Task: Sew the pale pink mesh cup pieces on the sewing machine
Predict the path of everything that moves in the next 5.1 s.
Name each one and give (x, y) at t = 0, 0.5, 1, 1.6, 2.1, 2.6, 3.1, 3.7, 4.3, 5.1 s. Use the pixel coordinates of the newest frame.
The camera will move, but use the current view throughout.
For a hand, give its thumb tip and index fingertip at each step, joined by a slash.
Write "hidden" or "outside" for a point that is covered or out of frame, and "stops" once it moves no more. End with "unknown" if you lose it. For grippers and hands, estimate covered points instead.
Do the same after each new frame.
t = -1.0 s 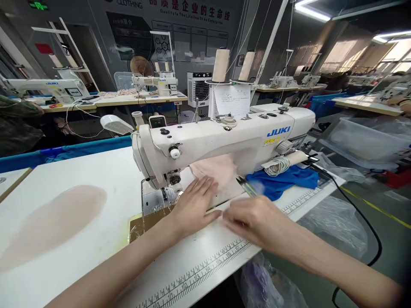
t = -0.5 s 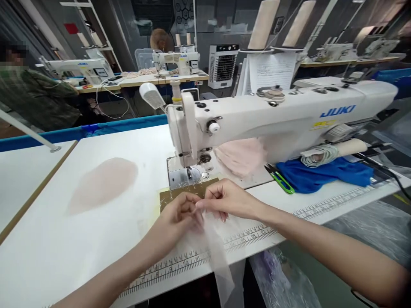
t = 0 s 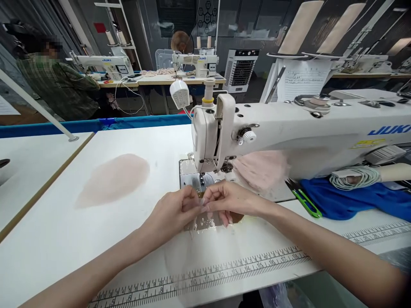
pale pink mesh cup piece: (196, 240) (205, 230) (204, 228) (203, 228) (208, 234) (211, 223) (212, 218) (216, 217) stops
left hand: (204, 206)/(195, 209) (197, 205)/(203, 209) (197, 205)/(203, 208) (200, 207)/(201, 205) (205, 214)/(202, 219) (199, 202)/(205, 194) (205, 202)/(209, 196) (210, 205)/(208, 190) (209, 206)/(208, 188) (204, 208)/(207, 196)
right hand: (202, 212)/(205, 208) (207, 202)/(207, 203) (209, 207)/(207, 205) (211, 205)/(204, 207) (210, 209)/(211, 214) (208, 193)/(207, 198) (213, 194)/(211, 191) (213, 189)/(211, 186) (214, 188)/(213, 187) (217, 194)/(212, 191)

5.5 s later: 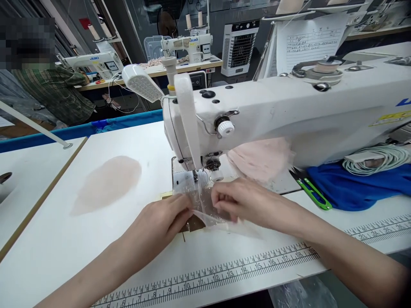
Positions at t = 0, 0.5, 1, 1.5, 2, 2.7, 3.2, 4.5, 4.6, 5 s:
pale pink mesh cup piece: (207, 214) (205, 198) (204, 184) (204, 207) (206, 212) (202, 200) (199, 193) (202, 198) (201, 197) (199, 192)
left hand: (188, 208)/(190, 218) (192, 204)/(195, 201) (197, 191)/(181, 203) (198, 212)/(205, 214) (196, 223)/(204, 211) (191, 202)/(201, 192) (188, 195)/(196, 189) (193, 203)/(200, 196) (193, 203)/(201, 196) (192, 200)/(201, 192)
right hand: (221, 200)/(221, 212) (228, 192)/(221, 201) (214, 178)/(221, 190) (217, 204)/(217, 209) (213, 211)/(210, 216) (214, 196)/(212, 203) (208, 190)/(202, 191) (211, 194)/(207, 202) (211, 194)/(207, 202) (209, 192)/(204, 198)

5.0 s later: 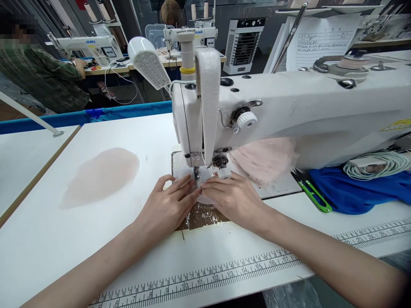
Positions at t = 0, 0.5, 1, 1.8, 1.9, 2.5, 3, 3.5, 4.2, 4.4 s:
pale pink mesh cup piece: (201, 190) (198, 186) (197, 183) (193, 178) (193, 178) (198, 176) (193, 196) (197, 209) (204, 204) (204, 203)
left hand: (193, 197)/(202, 189) (193, 197)/(200, 190) (193, 196)/(198, 188) (192, 190)/(198, 182) (191, 190)/(197, 182) (194, 191)/(193, 175) (184, 187)/(188, 189) (192, 194)/(201, 185) (199, 204)/(202, 186) (199, 204)/(202, 186)
right hand: (211, 190)/(206, 196) (207, 189)/(202, 189) (208, 187)/(203, 189) (206, 184)/(202, 183) (206, 184)/(202, 183) (212, 184)/(205, 182) (210, 197)/(201, 197) (212, 192)/(205, 193) (213, 185)/(207, 183) (214, 185)/(207, 184)

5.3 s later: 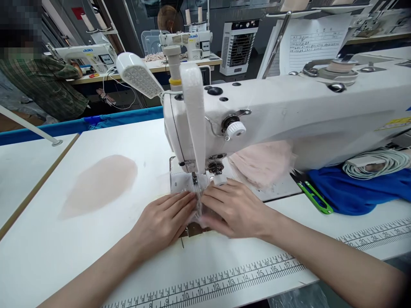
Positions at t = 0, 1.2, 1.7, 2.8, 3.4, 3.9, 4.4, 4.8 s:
pale pink mesh cup piece: (198, 204) (198, 209) (198, 200) (195, 188) (192, 183) (193, 180) (179, 195) (189, 236)
left hand: (189, 215)/(198, 203) (189, 212)/(197, 199) (190, 213)/(200, 199) (193, 209)/(197, 194) (194, 206)/(192, 186) (192, 199)/(189, 178) (199, 242)/(197, 233) (180, 198)/(177, 202)
right hand: (200, 216)/(204, 203) (207, 203)/(203, 208) (208, 197)/(200, 198) (210, 195)/(199, 191) (212, 191)/(199, 187) (215, 188)/(205, 186) (204, 219)/(189, 233) (215, 193)/(202, 196)

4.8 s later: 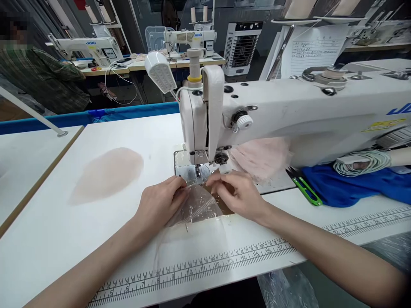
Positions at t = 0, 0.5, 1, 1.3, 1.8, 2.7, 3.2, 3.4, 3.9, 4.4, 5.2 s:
pale pink mesh cup piece: (194, 221) (194, 218) (213, 243) (212, 237) (211, 238) (201, 228) (204, 228) (213, 234) (214, 230) (212, 217) (216, 215)
left hand: (185, 188)/(182, 192) (194, 186)/(195, 197) (202, 205)/(194, 202) (198, 201)/(194, 200) (200, 201)/(203, 205) (192, 196)/(198, 193) (195, 199)/(196, 199) (202, 206)/(200, 213) (199, 202)/(206, 199) (199, 195)/(207, 186) (198, 193)/(203, 185)
right hand: (219, 183)/(207, 186) (204, 195)/(198, 189) (198, 199)/(208, 207) (203, 194)/(203, 197) (203, 197)/(202, 202) (206, 201)/(198, 190) (206, 199)/(200, 198) (208, 202)/(207, 207) (207, 186)/(207, 190) (208, 186)/(207, 181) (208, 183)/(207, 178)

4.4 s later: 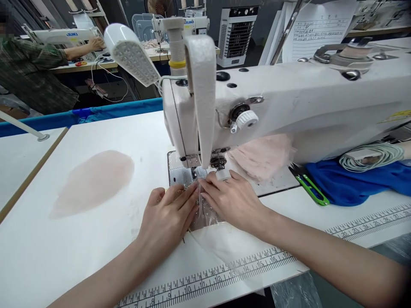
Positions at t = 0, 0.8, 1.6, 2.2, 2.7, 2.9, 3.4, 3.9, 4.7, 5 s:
pale pink mesh cup piece: (211, 226) (214, 223) (209, 219) (205, 190) (203, 186) (203, 184) (200, 196) (204, 203) (198, 192) (198, 191)
left hand: (195, 202)/(204, 191) (194, 200)/(199, 189) (195, 201)/(199, 187) (195, 188)/(198, 190) (186, 186)/(199, 182) (187, 186)/(200, 186) (198, 197)/(200, 203) (196, 209)/(203, 200) (188, 194)/(201, 186) (189, 198)/(199, 190)
right hand: (205, 190)/(204, 184) (205, 186)/(204, 180) (208, 191)/(207, 188) (206, 202)/(205, 188) (212, 180)/(206, 179) (209, 180)/(206, 179) (206, 192)/(209, 195) (214, 196)/(211, 203) (209, 187)/(202, 188) (211, 190)/(202, 191)

